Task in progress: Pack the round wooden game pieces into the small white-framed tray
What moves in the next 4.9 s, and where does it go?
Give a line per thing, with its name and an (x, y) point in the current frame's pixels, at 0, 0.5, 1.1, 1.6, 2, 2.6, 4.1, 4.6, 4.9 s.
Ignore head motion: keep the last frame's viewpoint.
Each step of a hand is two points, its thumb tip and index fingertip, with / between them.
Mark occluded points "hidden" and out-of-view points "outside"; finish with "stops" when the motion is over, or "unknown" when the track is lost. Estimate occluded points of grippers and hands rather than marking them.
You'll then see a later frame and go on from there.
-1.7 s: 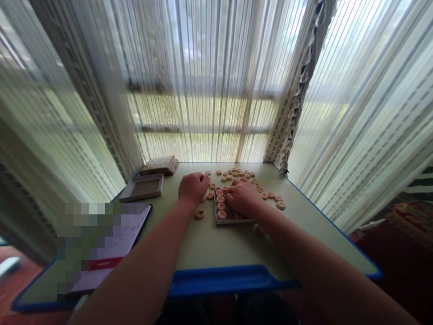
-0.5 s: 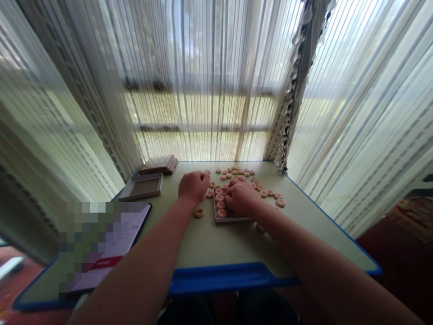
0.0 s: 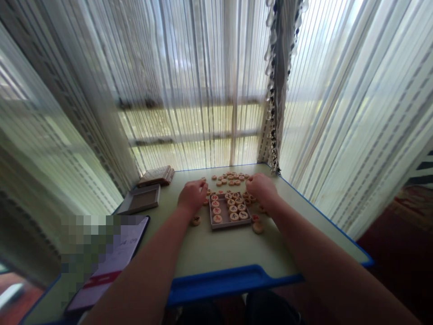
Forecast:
left hand: (207, 185)/(206, 187) (205, 193)/(210, 192) (207, 195)/(203, 196) (204, 196)/(200, 200) unknown
right hand: (249, 181)/(249, 183) (252, 189)/(249, 187) (254, 188)/(252, 187) (244, 189)/(243, 189) (243, 187)/(244, 188) (251, 177)/(253, 180) (261, 193)/(266, 199) (254, 198)/(259, 202) (259, 210)/(260, 204)

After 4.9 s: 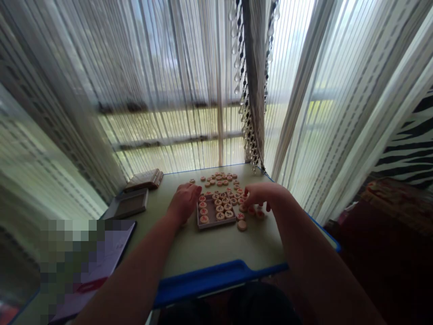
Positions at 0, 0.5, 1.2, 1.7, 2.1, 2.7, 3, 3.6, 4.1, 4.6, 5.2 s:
left hand: (200, 189)/(200, 194) (200, 188)/(200, 194) (200, 188)/(200, 195) (186, 181)/(195, 188) (186, 180)/(196, 186) (174, 178)/(190, 186) (177, 179)/(191, 188) (181, 179)/(192, 190) (185, 180)/(193, 190) (186, 180)/(192, 190) (191, 183)/(193, 191)
right hand: (244, 208)/(245, 201) (254, 220)/(239, 202) (249, 215)/(234, 191) (234, 189)/(229, 185) (211, 180)/(207, 180) (212, 184)/(213, 183) (215, 181)/(212, 181) (206, 187)/(205, 186) (216, 175)/(214, 174) (228, 172)/(223, 171) (230, 166)/(225, 166)

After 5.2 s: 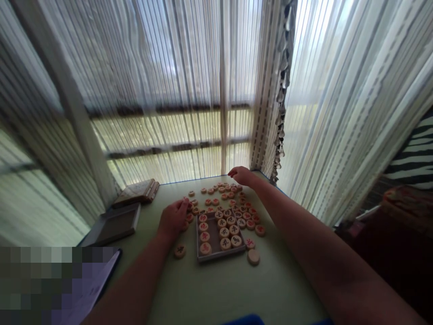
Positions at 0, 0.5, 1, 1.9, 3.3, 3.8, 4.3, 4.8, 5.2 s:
left hand: (189, 199)/(192, 206) (190, 201)/(191, 206) (191, 202)/(192, 206) (192, 200)/(192, 205) (199, 203)/(197, 215) stops
right hand: (235, 176)/(229, 175) (232, 171)/(228, 170) (230, 198)/(229, 198) (237, 192)/(228, 186) (208, 224)/(208, 218) (208, 227)/(209, 223) (210, 226)/(210, 221) (209, 222)/(210, 219) (209, 223)/(210, 220)

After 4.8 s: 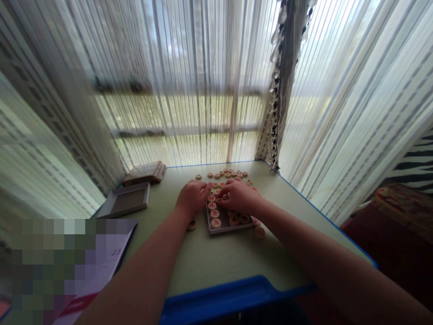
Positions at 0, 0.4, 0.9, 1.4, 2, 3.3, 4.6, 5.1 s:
left hand: (212, 184)/(207, 195) (211, 184)/(206, 195) (210, 185)/(207, 194) (208, 186)/(209, 192) (209, 187)/(210, 186) (203, 176)/(209, 184) unknown
right hand: (219, 202)/(219, 199) (219, 202)/(218, 200) (222, 194)/(217, 190) (239, 183)/(235, 179) (260, 186)/(255, 182) (251, 188)/(253, 189) (255, 182)/(250, 181) (249, 187)/(246, 185)

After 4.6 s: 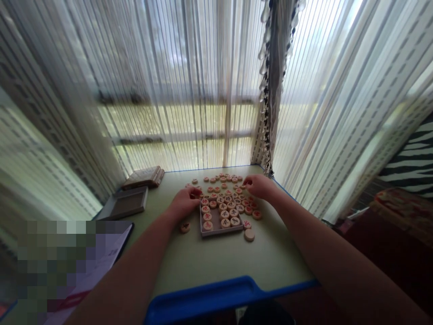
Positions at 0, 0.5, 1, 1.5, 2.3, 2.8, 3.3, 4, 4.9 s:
right hand: (248, 186)/(243, 185) (242, 191)/(239, 189) (238, 189)/(235, 189) (239, 187)/(232, 186) (227, 185)/(223, 179) (224, 184)/(221, 181) (229, 188)/(225, 186) (228, 190)/(221, 189) (225, 190)/(224, 188)

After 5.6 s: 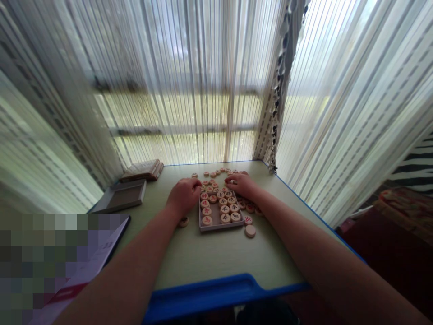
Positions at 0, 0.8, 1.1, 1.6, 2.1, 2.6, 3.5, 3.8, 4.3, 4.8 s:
round wooden game piece with red character: hidden (217, 185) (212, 192) (213, 196) stops
left hand: (199, 187)/(201, 186) (200, 187)/(204, 185) (201, 188)/(206, 187) (200, 188)/(206, 189) (200, 189)/(205, 191) (200, 188)/(205, 190) (194, 179)/(193, 183) (197, 181)/(195, 182) (197, 181)/(197, 184) (200, 182)/(199, 185)
right hand: (227, 184)/(226, 181) (217, 189)/(216, 184) (211, 198)/(210, 190) (212, 198)/(211, 194) (212, 199)/(212, 195) (213, 198)/(212, 194) (238, 177)/(247, 184) (239, 185)/(249, 190) (240, 174)/(241, 175) (228, 179)/(226, 171)

